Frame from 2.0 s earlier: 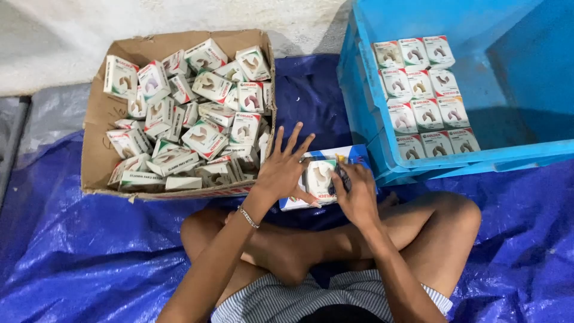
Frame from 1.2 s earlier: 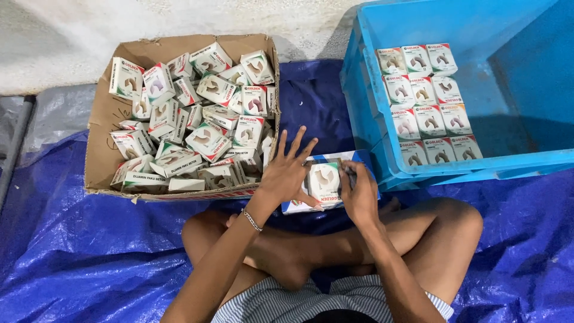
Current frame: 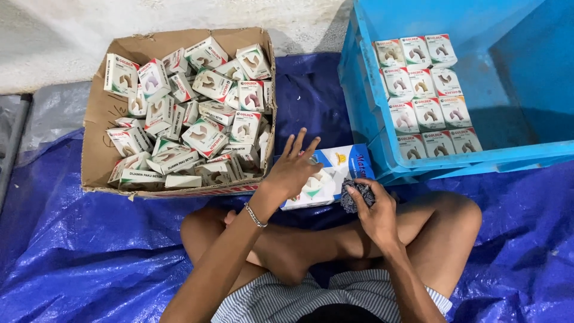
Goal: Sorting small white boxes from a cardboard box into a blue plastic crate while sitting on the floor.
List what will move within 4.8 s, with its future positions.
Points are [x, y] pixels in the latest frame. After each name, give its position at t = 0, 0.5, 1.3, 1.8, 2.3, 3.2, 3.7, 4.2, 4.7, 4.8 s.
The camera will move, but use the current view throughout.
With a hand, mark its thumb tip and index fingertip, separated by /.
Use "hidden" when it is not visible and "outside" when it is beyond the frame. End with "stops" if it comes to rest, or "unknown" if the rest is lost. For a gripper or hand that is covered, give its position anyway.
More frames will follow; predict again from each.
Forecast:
small white Golden box with beige picture: [315, 182] [314, 179] [317, 183] [318, 182] [314, 182] [336, 146] [409, 111] [466, 63] [459, 57] [453, 60]
dark grey patterned cloth: [356, 196] [355, 194] [345, 202] [343, 176] [346, 173] [297, 169] stops
left hand: [304, 179]/[321, 168] [316, 199]/[301, 157] [317, 207]/[315, 162] [315, 205]/[314, 163] [310, 208]/[304, 160] [328, 183]/[313, 127] [388, 150]/[382, 87] [438, 103]/[444, 47] [433, 91]/[434, 49] [431, 92]/[429, 54]
right hand: [351, 188]/[355, 180] [349, 186]/[354, 178] [335, 192]/[336, 187] [332, 170]/[333, 168] [341, 163]/[345, 157] [335, 192]/[346, 119] [414, 147]/[410, 79] [470, 95]/[474, 40] [459, 80]/[454, 42] [453, 81]/[447, 45]

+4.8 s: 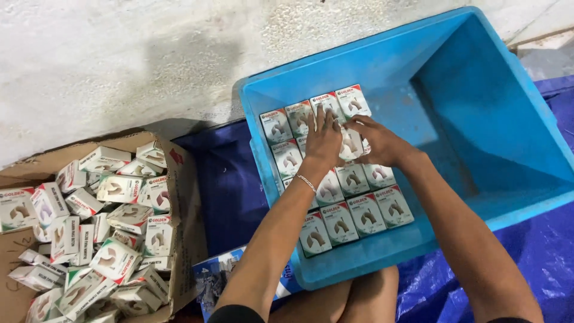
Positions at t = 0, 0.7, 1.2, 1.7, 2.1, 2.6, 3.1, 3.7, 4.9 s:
left hand: [343, 165]/[334, 124] [339, 163]/[330, 127] [341, 165]/[330, 130] [341, 166]/[329, 130] [341, 165]/[329, 130] [341, 165]/[330, 130] [332, 171]/[330, 147] [318, 228]/[309, 222] [104, 251]/[103, 241]
right hand: [356, 163]/[344, 124] [345, 153]/[341, 128] [361, 130]/[366, 121] [363, 136]/[362, 124] [359, 135]/[358, 122] [357, 135]/[354, 125] [352, 158]/[350, 147] [318, 238]/[321, 230] [83, 258]/[87, 248]

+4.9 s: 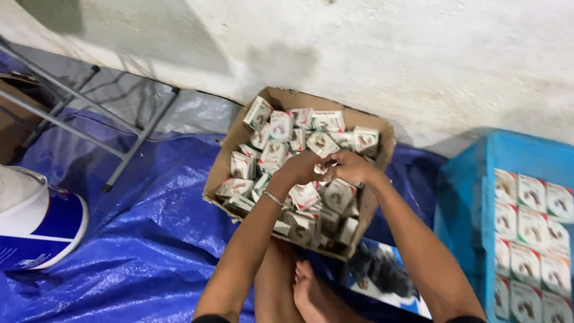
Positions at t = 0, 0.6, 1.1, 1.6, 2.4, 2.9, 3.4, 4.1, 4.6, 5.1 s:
dark grey patterned cloth: [381, 271] [381, 271] [381, 271] [381, 271] [381, 271] [381, 271] [381, 271] [407, 287] [414, 294] [419, 279]
small white Golden box with pink-purple picture: [281, 126] [282, 125] [296, 135] [326, 183] [363, 191] [395, 259] [381, 259] [383, 267] [381, 271] [385, 275]
left hand: [325, 180]/[321, 172] [284, 120]/[270, 122] [297, 126]/[285, 130] [333, 166]/[318, 167] [353, 203]/[347, 176] [381, 286]/[395, 226] [368, 282]/[381, 237] [369, 290]/[381, 244] [374, 291]/[381, 247] [377, 294]/[386, 250]
right hand: [325, 175]/[320, 170] [301, 111]/[319, 119] [304, 135]/[318, 132] [334, 178]/[354, 162] [381, 188]/[380, 166] [399, 236]/[391, 237] [389, 289]/[409, 243] [427, 289]/[414, 279] [398, 314]/[416, 274] [419, 287]/[423, 270]

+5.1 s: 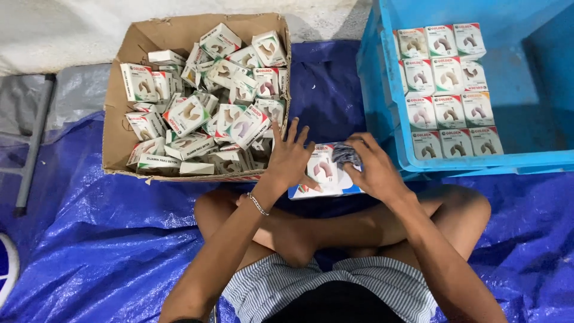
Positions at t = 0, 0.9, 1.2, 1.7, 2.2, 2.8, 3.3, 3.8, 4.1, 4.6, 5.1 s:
dark grey patterned cloth: [346, 156] [337, 157] [328, 176] [319, 173] [331, 153] [338, 154] [347, 167] [336, 178] [331, 160] [344, 160] [338, 180]
right hand: [347, 163]/[344, 144] [340, 167]/[333, 147] [331, 186]/[318, 175] [330, 183]/[310, 167] [335, 163]/[326, 147] [332, 161]/[330, 149] [338, 175]/[333, 161] [328, 192]/[317, 180] [338, 169]/[322, 154] [352, 177]/[335, 162] [341, 191]/[324, 181]

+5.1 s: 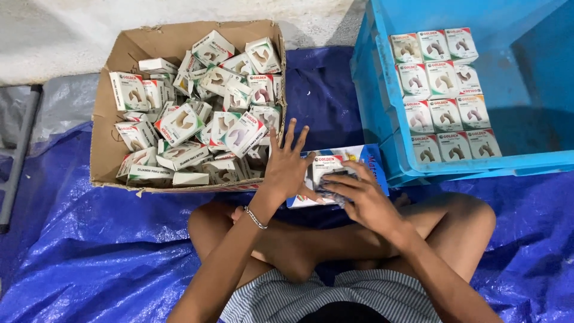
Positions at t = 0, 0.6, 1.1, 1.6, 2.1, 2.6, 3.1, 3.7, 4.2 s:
dark grey patterned cloth: [336, 188] [334, 191] [320, 174] [332, 162] [344, 173] [338, 192] [322, 185] [348, 162] [351, 183]
right hand: [340, 199]/[323, 189] [339, 202]/[324, 191] [330, 185]/[313, 176] [332, 171]/[323, 159] [346, 184]/[334, 170] [335, 200]/[329, 192] [330, 196]/[314, 185] [341, 161]/[350, 161] [344, 176]/[353, 181]

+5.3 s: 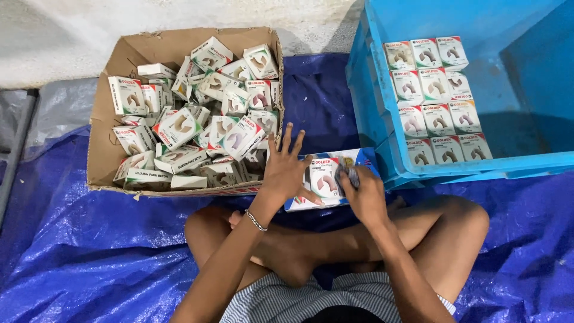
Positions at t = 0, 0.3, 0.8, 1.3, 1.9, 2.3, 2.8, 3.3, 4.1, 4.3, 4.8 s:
dark grey patterned cloth: [347, 177] [347, 193] [348, 198] [345, 166] [349, 176] [351, 163] [350, 194] [344, 174] [350, 191] [350, 181] [350, 184]
left hand: [323, 205]/[310, 159] [322, 205]/[311, 160] [323, 205]/[311, 160] [323, 204]/[311, 159] [328, 200]/[296, 177] [332, 194]/[311, 160] stops
right hand: [343, 173]/[348, 173] [343, 184]/[349, 183] [344, 186]/[349, 186] [340, 159]/[347, 158] [347, 168]/[352, 165] [352, 154]/[352, 148] [349, 182]/[347, 179] [330, 182]/[343, 169] [346, 188]/[346, 181] [344, 177]/[341, 173] [346, 180]/[344, 176]

